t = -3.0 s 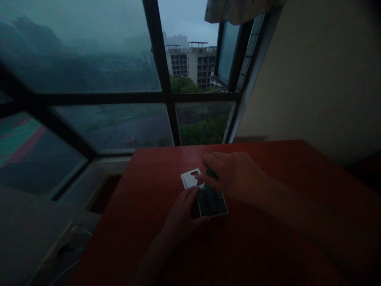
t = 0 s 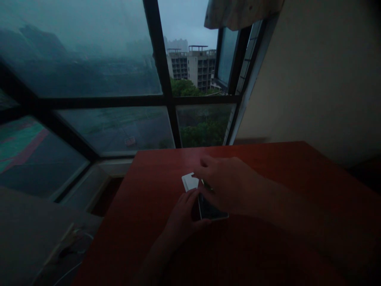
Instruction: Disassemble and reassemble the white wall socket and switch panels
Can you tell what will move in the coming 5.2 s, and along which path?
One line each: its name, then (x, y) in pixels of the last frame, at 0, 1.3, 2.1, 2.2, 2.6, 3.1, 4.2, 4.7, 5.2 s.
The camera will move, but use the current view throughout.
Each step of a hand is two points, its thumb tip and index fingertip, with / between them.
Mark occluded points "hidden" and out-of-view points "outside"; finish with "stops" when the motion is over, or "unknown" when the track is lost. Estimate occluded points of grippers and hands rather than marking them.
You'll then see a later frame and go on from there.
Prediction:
green-handled screwdriver: (207, 185) hidden (219, 181) (219, 180) (219, 183) (222, 182) (218, 187) (215, 191) (214, 192)
white switch rocker: hidden hidden (188, 185) (188, 185) (189, 185) (199, 196) (207, 204) stops
left hand: (206, 222)/(202, 191) (206, 222)/(202, 191) (198, 208)/(195, 188) (191, 200)/(191, 185) (190, 189)/(188, 176) (199, 204)/(199, 183) (205, 209)/(208, 191) (207, 217)/(209, 193) (207, 215)/(208, 192)
right hand: (201, 184)/(202, 182) (200, 186)/(200, 181) (228, 181)/(222, 178) (226, 183)/(219, 178) (221, 188)/(218, 184) (223, 190)/(221, 187) (214, 197)/(216, 187) (213, 200)/(214, 189) (211, 201)/(213, 189)

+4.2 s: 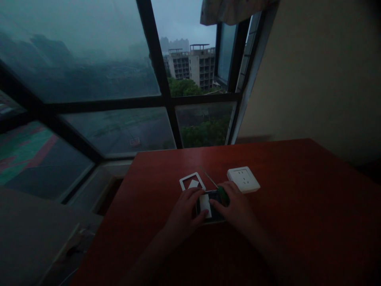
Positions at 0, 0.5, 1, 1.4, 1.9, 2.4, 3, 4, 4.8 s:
left hand: (204, 211)/(207, 193) (206, 219)/(207, 195) (206, 217)/(207, 194) (206, 220)/(206, 193) (206, 219)/(205, 192) (207, 220)/(208, 194) (203, 212)/(205, 191) (203, 199)/(207, 190) (193, 199)/(197, 181)

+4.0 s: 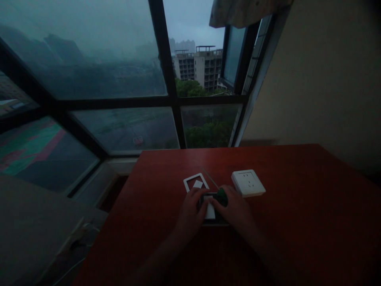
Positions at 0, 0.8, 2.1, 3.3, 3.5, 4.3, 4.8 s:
green-handled screwdriver: (218, 189) (220, 191) (230, 195) (224, 196) (225, 195) (224, 190) (222, 192)
white switch rocker: (198, 185) (196, 191) (219, 208) (218, 204) (219, 205) (217, 210) (217, 209)
left hand: (207, 200)/(210, 192) (196, 199)/(200, 181) (221, 225)/(223, 196) (215, 212)/(220, 196) (215, 213)/(219, 197) (215, 223)/(218, 197) (208, 214)/(211, 193)
right hand: (213, 198)/(218, 194) (218, 195)/(218, 195) (227, 201)/(225, 194) (221, 206)/(220, 193) (220, 203)/(220, 196) (218, 197)/(219, 196) (218, 199)/(218, 193)

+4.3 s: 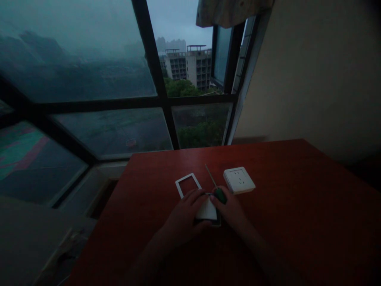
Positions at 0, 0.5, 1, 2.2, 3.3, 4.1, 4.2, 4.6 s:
green-handled screwdriver: (217, 188) (215, 190) (212, 198) (221, 188) (216, 197) (218, 203) (218, 202) (230, 201)
white square switch frame: (188, 186) (188, 186) (188, 186) (207, 208) (206, 210) (205, 209) stops
left hand: (209, 223)/(211, 197) (202, 214)/(204, 193) (204, 218)/(206, 195) (201, 229)/(206, 195) (198, 236)/(203, 197) (200, 223)/(202, 193) (200, 221)/(201, 192) (203, 226)/(201, 191)
right hand: (212, 196)/(213, 194) (211, 198)/(211, 192) (209, 210)/(208, 195) (223, 193)/(217, 191) (215, 207)/(213, 194) (212, 217)/(216, 193) (213, 215)/(216, 193) (228, 208)/(226, 198)

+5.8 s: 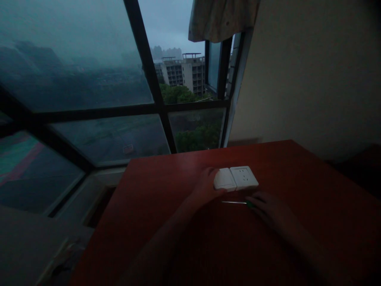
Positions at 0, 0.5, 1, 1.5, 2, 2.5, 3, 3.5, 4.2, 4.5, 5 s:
green-handled screwdriver: (247, 203) (244, 195) (242, 191) stops
left hand: (224, 192)/(221, 171) (231, 191)/(225, 168) (208, 189)/(207, 179) (196, 189)/(205, 189) (196, 194)/(203, 195) (196, 194)/(202, 196) (196, 195)/(202, 196) (200, 197)/(204, 196) stops
right hand: (253, 206)/(245, 200) (252, 197)/(241, 192) (250, 199)/(239, 194) (193, 193)/(191, 205) (190, 201)/(186, 208) (191, 201)/(185, 209) (191, 201)/(187, 208) (194, 201)/(192, 208) (195, 203)/(193, 209) stops

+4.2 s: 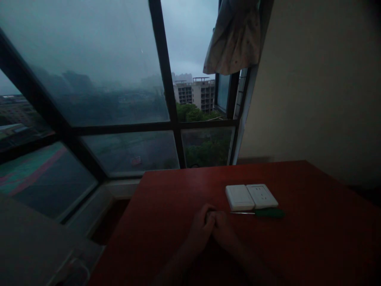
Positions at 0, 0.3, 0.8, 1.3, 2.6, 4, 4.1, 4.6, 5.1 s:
left hand: (213, 215)/(218, 213) (214, 214)/(217, 212) (213, 214)/(218, 213) (214, 214)/(217, 212) (213, 214)/(217, 212) (213, 214)/(217, 212) (213, 214)/(217, 212) (214, 215)/(218, 212) (226, 218)/(220, 198)
right hand: (207, 221)/(205, 228) (208, 221)/(204, 227) (208, 222)/(205, 227) (208, 222)/(205, 228) (208, 222)/(206, 228) (208, 222)/(204, 227) (208, 222)/(204, 227) (210, 224)/(207, 228) (274, 209)/(271, 204)

